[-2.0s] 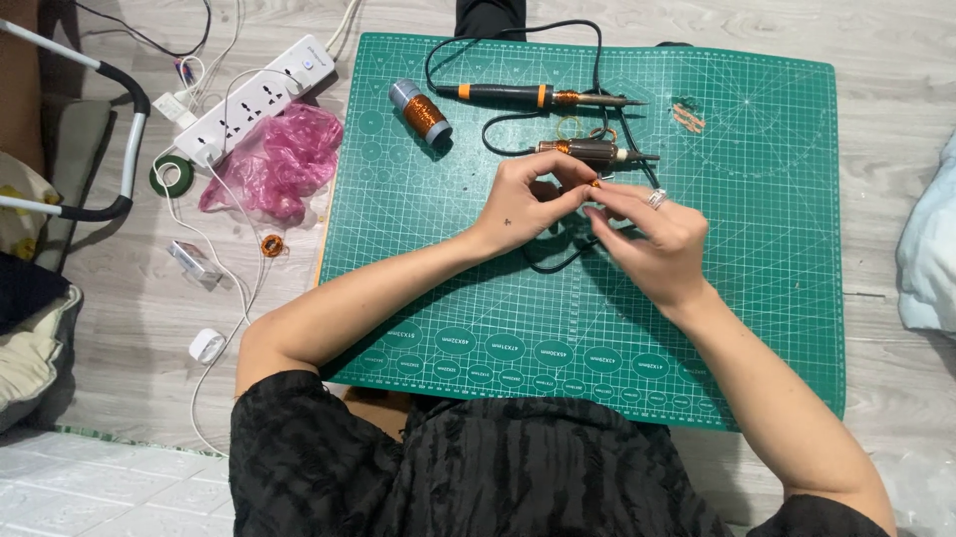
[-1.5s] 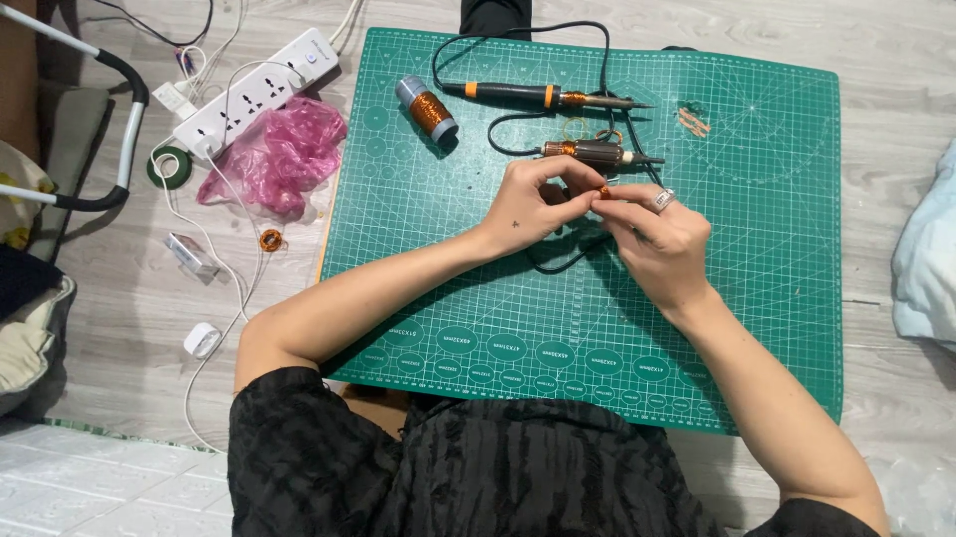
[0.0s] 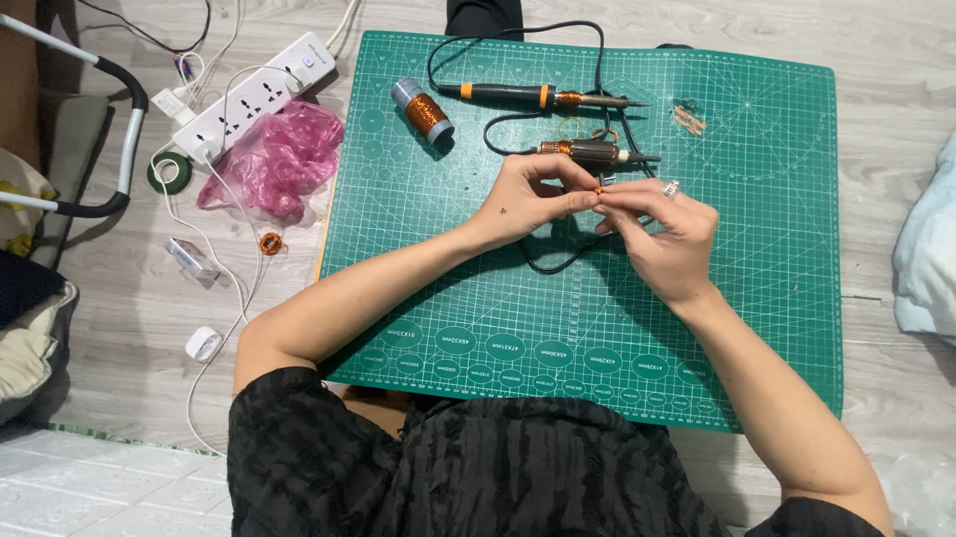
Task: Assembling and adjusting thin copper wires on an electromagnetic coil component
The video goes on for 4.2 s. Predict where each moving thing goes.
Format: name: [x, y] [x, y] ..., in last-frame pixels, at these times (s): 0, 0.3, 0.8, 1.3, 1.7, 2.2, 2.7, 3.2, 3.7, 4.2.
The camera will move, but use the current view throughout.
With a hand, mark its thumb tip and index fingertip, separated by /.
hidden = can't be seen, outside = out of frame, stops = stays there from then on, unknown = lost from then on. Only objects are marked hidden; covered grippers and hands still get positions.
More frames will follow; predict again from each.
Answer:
left hand: [603, 199]/[600, 180] [600, 201]/[596, 183] [607, 203]/[607, 178] [610, 212]/[612, 182] [602, 205]/[606, 186] [605, 200]/[606, 187] [606, 205]/[605, 169] [607, 206]/[613, 202] [607, 212]/[615, 196] [596, 207]/[607, 196]
right hand: [608, 200]/[600, 200] [602, 201]/[599, 203] [605, 201]/[602, 206] [611, 200]/[606, 200] [609, 201]/[609, 204] [616, 203]/[615, 208] [618, 192]/[617, 194] [626, 189]/[622, 194] [619, 191]/[619, 197] [608, 195]/[612, 204]

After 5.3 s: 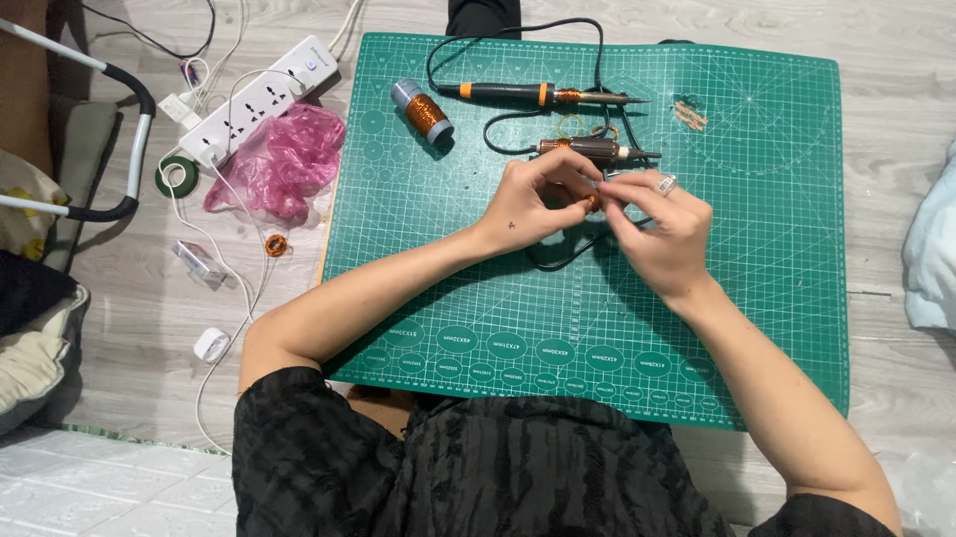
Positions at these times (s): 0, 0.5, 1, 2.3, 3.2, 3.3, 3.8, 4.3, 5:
left hand: [595, 205]/[607, 174] [597, 190]/[606, 172] [599, 196]/[607, 175] [602, 193]/[604, 175] [597, 200]/[595, 178] [597, 200]/[595, 178] [597, 191]/[603, 179] [598, 191]/[605, 187] [601, 204]/[601, 202]
right hand: [608, 190]/[600, 189] [613, 185]/[608, 185] [617, 187]/[605, 186] [595, 206]/[599, 186] [598, 194]/[590, 195] [599, 191]/[592, 196] [613, 186]/[610, 193] [601, 197]/[606, 186] [597, 214]/[608, 186]

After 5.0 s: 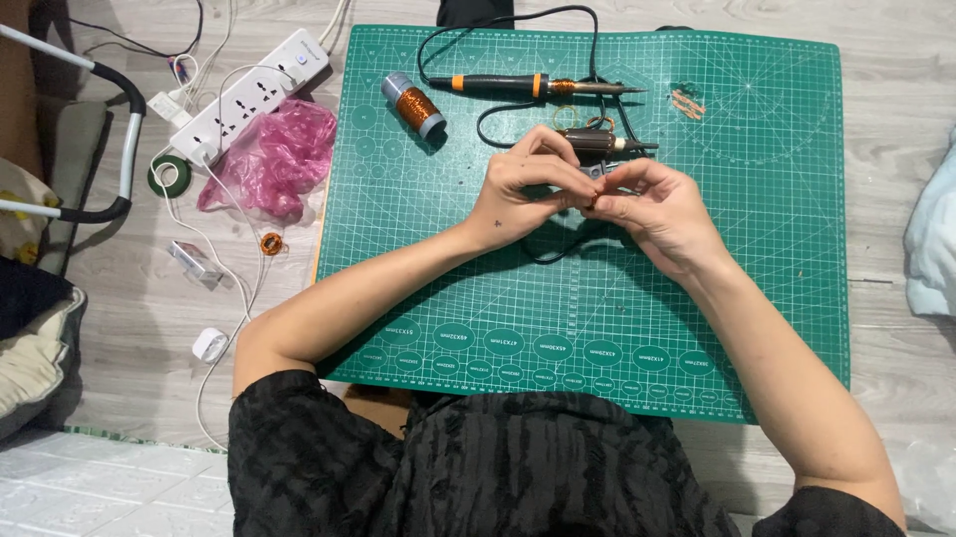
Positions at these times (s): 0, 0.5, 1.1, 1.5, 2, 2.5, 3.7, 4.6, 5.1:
small copper wire coil: [593, 194] [641, 163] [684, 133] [650, 133] [605, 133] [556, 133] [575, 155] [586, 177] [585, 181]
thin copper wire loop: [599, 124] [599, 124] [599, 124] [599, 124] [599, 124] [597, 127] [618, 156] hidden hidden
motor armature with copper windings: [590, 142] [590, 142] [590, 142] [590, 142] [590, 142] [575, 176] [580, 170] stops
black power plug with cord: [593, 170] [593, 170] [593, 170] [593, 170] [593, 170] [582, 204] stops
left hand: [596, 197]/[596, 195] [585, 167]/[586, 162] [564, 163]/[574, 156] [577, 178]/[593, 153] [583, 171]/[593, 150] [557, 141]/[569, 115] [582, 165]/[590, 136] [593, 187]/[594, 162] [594, 190]/[594, 164]
right hand: [593, 207]/[604, 179] [645, 164]/[665, 132] [685, 131]/[688, 124] [652, 147]/[653, 136] [638, 167]/[633, 144] [595, 186]/[606, 139] [615, 167]/[615, 165] [592, 189]/[593, 179] [589, 195]/[594, 171]

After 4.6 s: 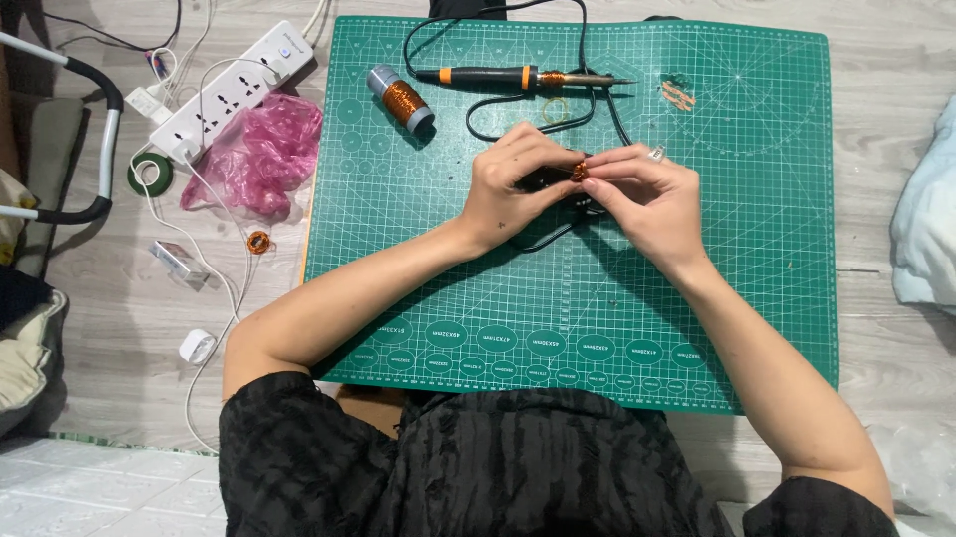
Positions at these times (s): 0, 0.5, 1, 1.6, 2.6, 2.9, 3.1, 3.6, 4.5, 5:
small copper wire coil: [578, 172] [577, 175] [578, 179] [582, 163] hidden hidden hidden hidden [453, 105] [453, 105]
thin copper wire loop: hidden hidden hidden [592, 164] [598, 169] [597, 171] [597, 169] [594, 170] [588, 175] [585, 182]
left hand: [585, 182]/[585, 156] [586, 184]/[585, 158] [585, 183]/[583, 171] [580, 167]/[586, 150] [479, 116]/[483, 113] [486, 102]/[488, 114] [480, 104]/[486, 114] [489, 104]/[487, 116] [532, 135]/[551, 128] [576, 180]/[576, 175]
right hand: [584, 184]/[584, 173] [581, 189]/[586, 165] [584, 188]/[590, 163] [601, 163]/[600, 162] [608, 163]/[603, 161] [603, 169]/[602, 164] [601, 170]/[600, 166] [601, 173]/[600, 169] [595, 177]/[597, 168] [596, 181]/[593, 179]

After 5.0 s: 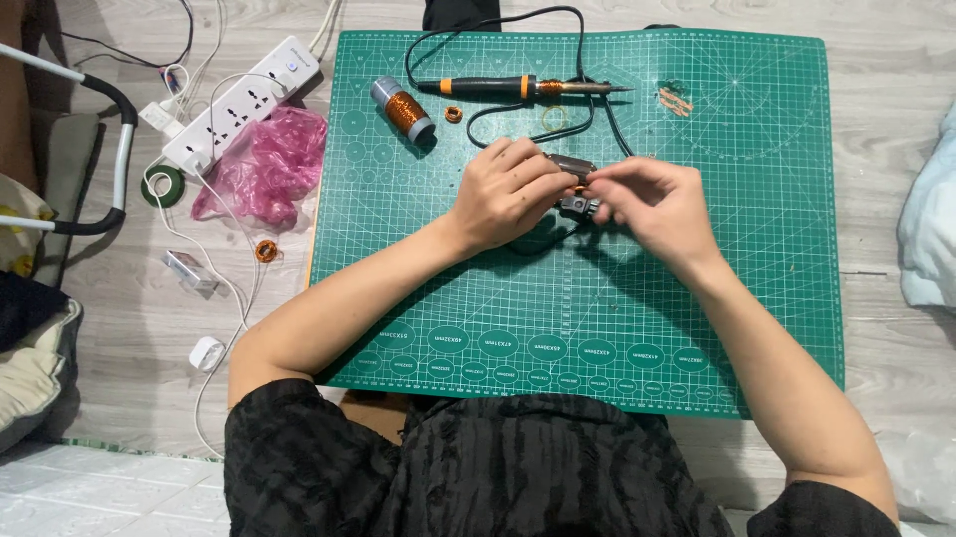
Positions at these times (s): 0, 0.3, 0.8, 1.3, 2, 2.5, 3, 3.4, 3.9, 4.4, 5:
thin copper wire loop: [581, 188] [584, 203] [583, 210] [580, 218] [577, 225] [577, 227] [577, 225] [580, 212] [584, 191] [582, 203] [579, 201]
left hand: [572, 186]/[573, 181] [572, 209]/[569, 206] [574, 224]/[571, 213] [582, 221]/[573, 208] [575, 225]/[571, 216] [571, 219]/[563, 224] [574, 221]/[580, 231] [580, 211]/[573, 232] [576, 198]/[580, 186] [578, 205]/[573, 192] [575, 205]/[561, 212]
right hand: [593, 187]/[590, 185] [588, 212]/[577, 233] [588, 219]/[588, 249] [589, 219]/[588, 246] [584, 230]/[584, 257] [579, 233]/[585, 259] [577, 230]/[583, 255] [589, 210]/[586, 226] [590, 197]/[586, 211] [584, 205]/[575, 218] [595, 205]/[588, 217]

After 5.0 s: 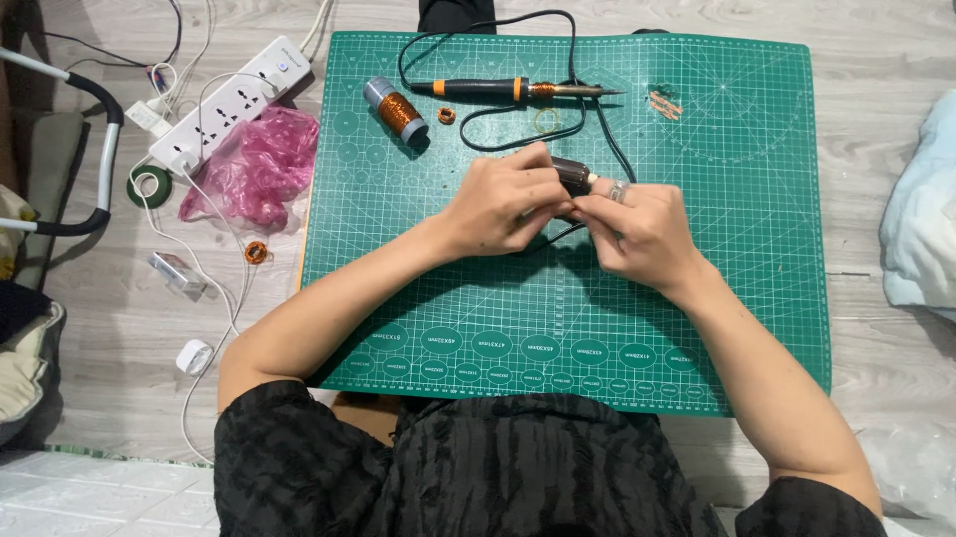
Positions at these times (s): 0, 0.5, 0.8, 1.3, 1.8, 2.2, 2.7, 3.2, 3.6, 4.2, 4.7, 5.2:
left hand: [567, 205]/[553, 212] [565, 196]/[566, 221] [571, 201]/[562, 189] [571, 209]/[556, 227] [564, 204]/[549, 230] [569, 204]/[567, 199] [568, 204]/[561, 204] [564, 210]/[561, 221] [567, 212]/[566, 222] [576, 196]/[578, 190] [572, 188]/[575, 191] [564, 192]/[564, 193]
right hand: [587, 206]/[580, 217] [598, 193]/[584, 201] [584, 197]/[573, 220] [581, 213]/[565, 230] [599, 201]/[582, 209] [582, 210]/[575, 236] [578, 210]/[569, 233] [586, 205]/[588, 224] [587, 206]/[584, 218] [581, 199]/[572, 210] [592, 192]/[576, 195] [587, 209]/[572, 230]

